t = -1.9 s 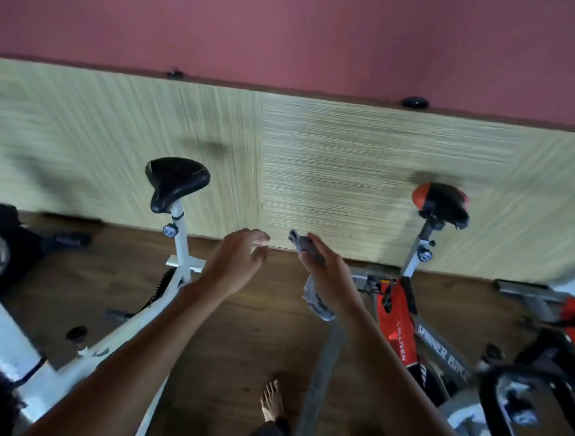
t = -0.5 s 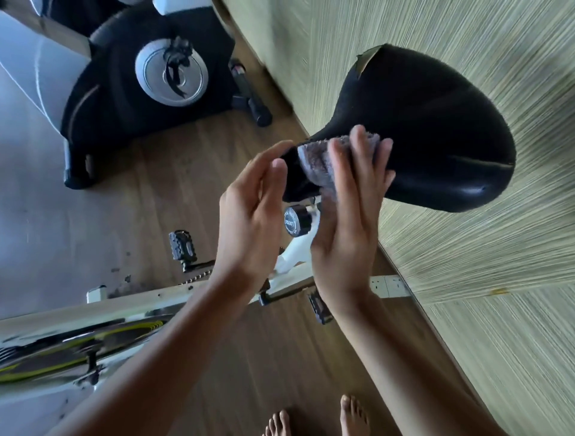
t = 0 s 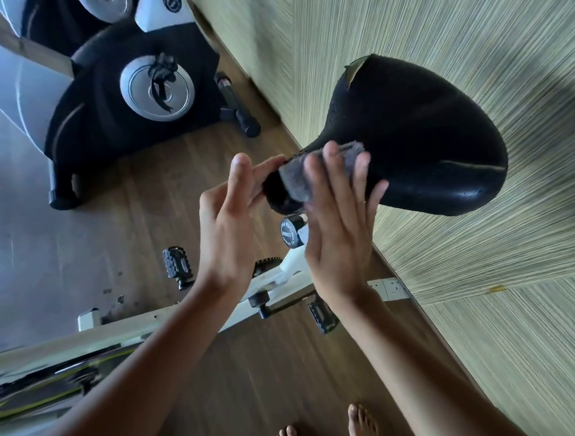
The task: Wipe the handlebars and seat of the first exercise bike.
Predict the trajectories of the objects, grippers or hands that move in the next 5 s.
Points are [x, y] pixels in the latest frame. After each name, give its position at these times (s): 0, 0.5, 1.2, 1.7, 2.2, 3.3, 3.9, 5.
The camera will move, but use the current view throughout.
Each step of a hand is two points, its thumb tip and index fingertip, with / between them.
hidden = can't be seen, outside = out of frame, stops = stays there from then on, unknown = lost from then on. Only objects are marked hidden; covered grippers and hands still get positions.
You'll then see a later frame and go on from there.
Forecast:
small grey cloth: [316, 171] [315, 161] [410, 159] [463, 173] [494, 162] [409, 81] [480, 144] [413, 83]
left hand: [242, 161]/[288, 162] [253, 167]/[290, 164] [323, 227]/[328, 167] [373, 230]/[381, 160] [450, 211]/[433, 159] [471, 192]/[443, 152] [424, 163]/[392, 126] [388, 165]/[363, 129]
right hand: [317, 193]/[322, 152] [308, 187]/[312, 142] [398, 184]/[405, 136] [462, 189]/[472, 143] [501, 164]/[502, 121] [407, 67]/[380, 68] [480, 156]/[461, 118] [425, 82]/[397, 59]

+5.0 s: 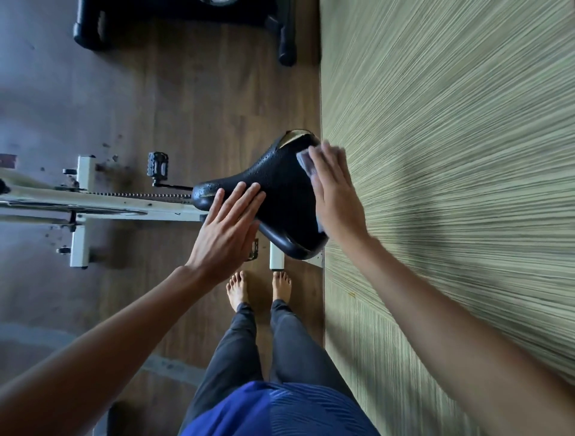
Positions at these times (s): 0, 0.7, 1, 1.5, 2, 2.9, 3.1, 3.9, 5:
small grey cloth: [312, 173] [303, 155] [297, 185] [290, 192] [288, 196] [224, 183] [213, 180] [218, 187] [287, 151]
left hand: [252, 219]/[256, 190] [249, 218]/[257, 190] [248, 219]/[256, 189] [241, 209]/[241, 180] [303, 202]/[276, 177] [243, 188]/[223, 170] [231, 184]/[214, 172] [247, 173]/[241, 168] [308, 117]/[321, 131]
right hand: [315, 177]/[315, 150] [309, 167]/[309, 142] [282, 197]/[280, 168] [278, 199]/[283, 170] [310, 162]/[309, 139] [305, 170]/[308, 147] [306, 170]/[308, 146] [307, 175]/[316, 152] [304, 159]/[323, 142]

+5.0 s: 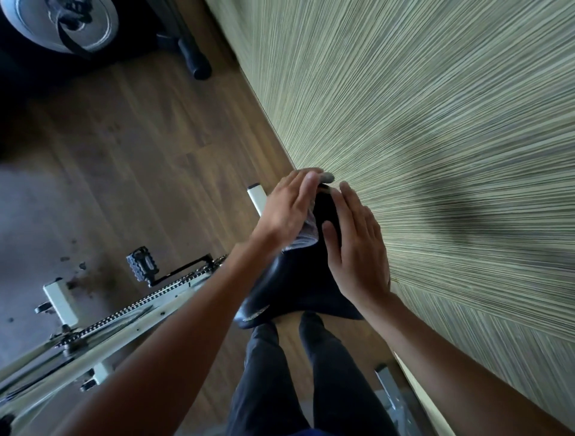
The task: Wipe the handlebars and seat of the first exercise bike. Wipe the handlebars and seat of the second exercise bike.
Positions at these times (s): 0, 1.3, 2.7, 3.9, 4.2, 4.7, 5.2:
small grey cloth: [305, 220] [306, 266] [359, 255] [338, 255] [342, 276] outside outside
left hand: [312, 175]/[329, 179] [348, 271]/[322, 238] [290, 274]/[275, 245] [289, 278]/[272, 247] [289, 332]/[267, 300] outside outside
right hand: [330, 221]/[338, 191] [360, 258]/[358, 228] [349, 274]/[370, 243] [339, 271]/[338, 241] [355, 284]/[341, 246] outside outside

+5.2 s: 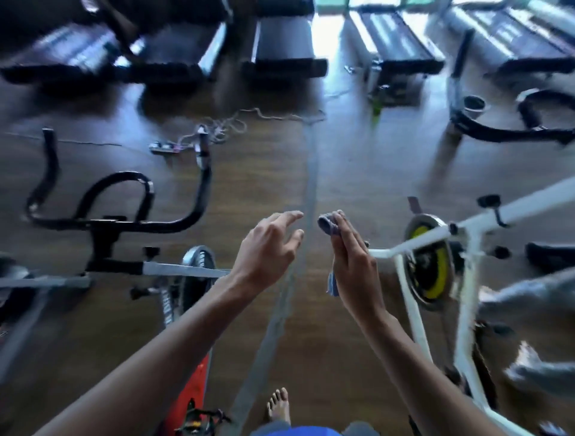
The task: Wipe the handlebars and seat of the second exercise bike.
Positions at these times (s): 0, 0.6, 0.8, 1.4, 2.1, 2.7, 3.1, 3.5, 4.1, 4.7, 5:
small grey cloth: [331, 236] [229, 172] [222, 153] [204, 147] [202, 148] [204, 168] [201, 192] [195, 197] [197, 202] [191, 215] [180, 221]
left hand: [299, 231]/[301, 212] [197, 177]/[197, 169] [191, 155]/[194, 149] [206, 170]/[196, 158] [206, 222]/[181, 212] [203, 234]/[179, 216] [202, 238]/[179, 215] [217, 195]/[198, 185] [211, 191]/[190, 192] [205, 212]/[191, 204] [196, 224]/[183, 211]
right hand: [334, 234]/[334, 213] [232, 175]/[229, 160] [229, 161]/[222, 143] [213, 152]/[200, 139] [207, 155]/[196, 144] [210, 172]/[199, 161] [208, 200]/[196, 190] [209, 205]/[195, 188] [211, 184]/[196, 182] [206, 194]/[195, 187] [203, 197]/[197, 185]

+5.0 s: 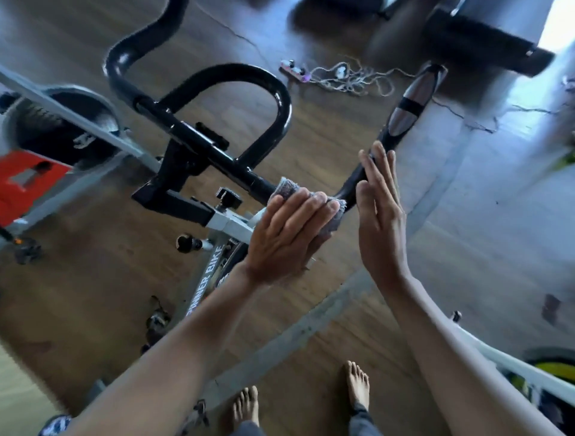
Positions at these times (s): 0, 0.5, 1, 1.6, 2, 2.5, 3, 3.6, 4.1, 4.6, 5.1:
small grey cloth: [307, 203] [272, 194] [318, 201] [358, 191] [364, 197] [423, 108] [375, 178] [362, 162] [360, 157] [413, 149] outside
left hand: [326, 221]/[326, 193] [288, 215]/[283, 173] [327, 224]/[344, 183] [384, 201]/[392, 143] [355, 220]/[380, 163] [425, 127]/[438, 64] [380, 190]/[400, 135] [282, 142]/[297, 124] [285, 156]/[286, 122] [355, 123]/[366, 92] outside/[571, 27]
right hand: [363, 183]/[365, 155] [363, 186]/[366, 154] [399, 183]/[410, 155] [437, 102]/[432, 67] [440, 102]/[433, 66] [469, 78]/[444, 71] [423, 118]/[425, 100] [340, 167]/[377, 143] [348, 162]/[386, 136] [414, 156]/[438, 132] outside

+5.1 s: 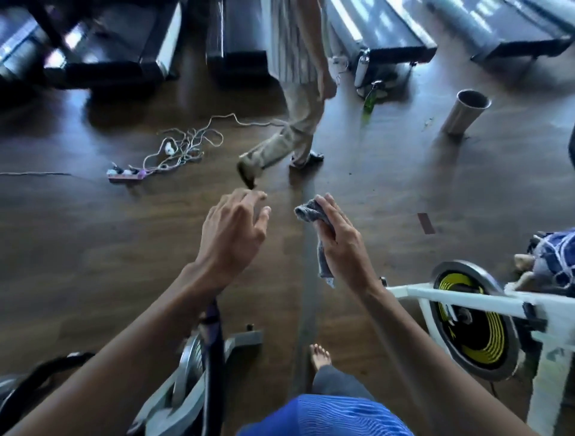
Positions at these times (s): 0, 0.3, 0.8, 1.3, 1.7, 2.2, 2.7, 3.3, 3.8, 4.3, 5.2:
small grey cloth: [314, 220] [300, 150] [136, 138] outside [109, 294] [192, 299] [201, 298] [211, 358] outside outside [176, 323]
left hand: [268, 205]/[266, 193] [260, 151]/[260, 143] [91, 156]/[85, 153] outside [148, 293]/[146, 311] [207, 280]/[214, 301] [210, 281]/[215, 301] [214, 282]/[211, 303] [210, 412]/outside [210, 421]/outside [204, 347]/[191, 359]
right hand: [315, 219]/[316, 196] [299, 150]/[294, 130] [130, 140]/[114, 128] outside [104, 291]/[93, 322] [185, 302]/[183, 323] [192, 302]/[207, 318] [200, 356]/[218, 380] [205, 432]/outside outside [162, 345]/[166, 379]

